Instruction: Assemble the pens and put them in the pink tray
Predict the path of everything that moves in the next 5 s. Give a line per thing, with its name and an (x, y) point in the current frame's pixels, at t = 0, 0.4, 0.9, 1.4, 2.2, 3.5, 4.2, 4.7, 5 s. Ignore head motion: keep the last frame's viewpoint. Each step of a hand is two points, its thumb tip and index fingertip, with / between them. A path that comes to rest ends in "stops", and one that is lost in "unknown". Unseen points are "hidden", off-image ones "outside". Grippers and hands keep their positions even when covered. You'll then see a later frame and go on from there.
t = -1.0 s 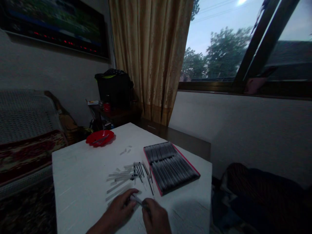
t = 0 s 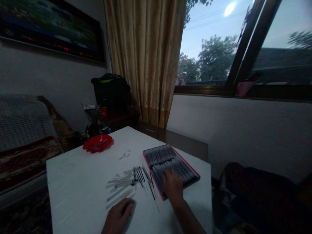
clear pen barrel: hidden hidden hidden (125, 170) (140, 212) (149, 198) (146, 200) stops
left hand: (132, 203)/(134, 205) (132, 205)/(135, 209) (121, 173)/(124, 170) (119, 173)/(121, 172) (128, 218)/(130, 215) (143, 187)/(145, 189) (124, 186)/(123, 188) (124, 190)/(123, 191) (127, 193)/(126, 194)
right hand: (165, 174)/(164, 175) (145, 209)/(142, 212) (146, 206)/(143, 210) (146, 204)/(143, 209) (148, 204)/(145, 208) (160, 195)/(159, 197) (159, 198)/(157, 198) (157, 199)/(154, 199) (157, 199)/(154, 199)

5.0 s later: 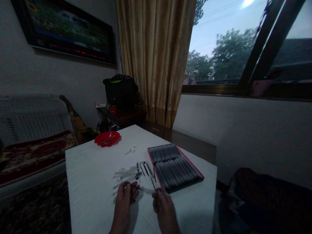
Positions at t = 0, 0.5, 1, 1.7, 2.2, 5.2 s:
clear pen barrel: (148, 191) (148, 189) (154, 191) (152, 193) (149, 194) (139, 196)
left hand: (131, 183)/(131, 184) (137, 190)/(136, 185) (135, 190)/(135, 187) (136, 190)/(137, 189) (138, 193)/(138, 190) (127, 190)/(128, 191)
right hand: (158, 191)/(155, 191) (160, 192)/(157, 192) (159, 192)/(157, 193) (158, 192)/(157, 193) (155, 192)/(153, 194) (149, 195)/(149, 197)

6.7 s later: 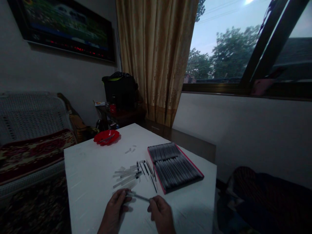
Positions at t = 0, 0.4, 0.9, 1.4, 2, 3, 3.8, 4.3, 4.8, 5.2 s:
clear pen barrel: (140, 197) (140, 199) (178, 171) hidden hidden hidden hidden hidden hidden hidden
thin black ink refill: hidden hidden hidden hidden hidden hidden hidden (150, 177) (148, 184) (147, 190)
left hand: (128, 190)/(128, 191) (129, 191)/(130, 191) (128, 190)/(130, 188) (129, 191)/(130, 190) (128, 192)/(129, 189) (133, 186)/(135, 184) (143, 173)/(140, 169) (138, 184)/(137, 185) (132, 193)/(132, 195) (126, 180)/(128, 181)
right hand: (150, 197)/(150, 207) (145, 204)/(143, 203) (179, 172)/(177, 172) (176, 171)/(176, 173) (151, 198)/(147, 201) (150, 200)/(146, 202) (150, 199)/(146, 201) (153, 196)/(149, 182) (152, 196)/(146, 192) (150, 197)/(146, 193)

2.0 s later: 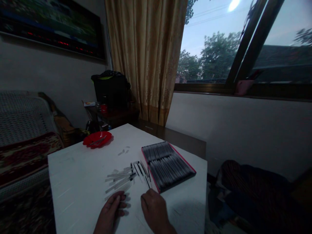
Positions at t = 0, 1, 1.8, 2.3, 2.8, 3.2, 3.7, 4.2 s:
clear pen barrel: hidden hidden hidden hidden hidden hidden (128, 195) (130, 202)
thin black ink refill: hidden hidden hidden (144, 178) (142, 186) (141, 192) (137, 206) hidden
left hand: (121, 196)/(123, 193) (127, 189)/(129, 187) (137, 174)/(134, 171) (132, 186)/(131, 188) (126, 197)/(125, 199) (120, 183)/(121, 184) (124, 190)/(124, 192) (127, 197)/(128, 198)
right hand: (145, 199)/(142, 203) (144, 202)/(140, 204) (145, 201)/(140, 203) (148, 197)/(144, 184) (146, 198)/(140, 194) (145, 199)/(140, 195) (144, 213)/(139, 212) (134, 206)/(132, 203)

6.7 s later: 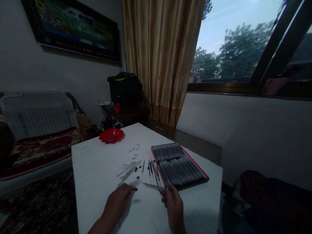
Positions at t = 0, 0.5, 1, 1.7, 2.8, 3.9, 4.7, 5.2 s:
clear pen barrel: (154, 187) (154, 187) (153, 190) (152, 194) (146, 196) (137, 202) (135, 193) (139, 195)
small clear pen cap: (136, 201) (136, 201) (136, 201) (136, 193) hidden hidden hidden hidden
left hand: (131, 193)/(135, 191) (133, 190)/(135, 191) (133, 190)/(136, 187) (133, 194)/(135, 193) (133, 198)/(136, 195) (131, 206)/(132, 203) (127, 198)/(130, 194) (130, 202)/(132, 200)
right hand: (166, 187)/(165, 188) (165, 187)/(163, 188) (164, 187)/(163, 189) (165, 189)/(164, 193) (158, 192)/(157, 194) (149, 200)/(145, 206) (141, 190)/(140, 192) (146, 192)/(144, 189)

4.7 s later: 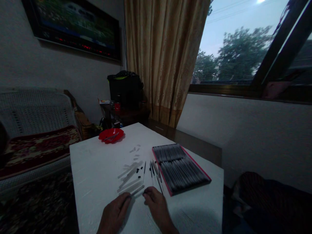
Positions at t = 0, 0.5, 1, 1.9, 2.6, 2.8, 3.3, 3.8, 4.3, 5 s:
clear pen barrel: (138, 194) (141, 197) (144, 198) (148, 197) (148, 197) (148, 198) (148, 199) (177, 171) hidden hidden
left hand: (129, 200)/(132, 196) (133, 204)/(134, 202) (136, 203)/(138, 202) (140, 201)/(141, 200) (140, 202)/(141, 201) (140, 202)/(141, 201) (140, 203)/(141, 201) (136, 196)/(135, 184) (132, 193)/(132, 187) (129, 187)/(131, 186)
right hand: (144, 192)/(143, 194) (149, 194)/(147, 191) (154, 195)/(152, 200) (159, 194)/(156, 193) (158, 194)/(156, 199) (158, 196)/(155, 195) (157, 195)/(156, 201) (180, 172)/(178, 173) (177, 179)/(176, 180) (171, 190)/(168, 190)

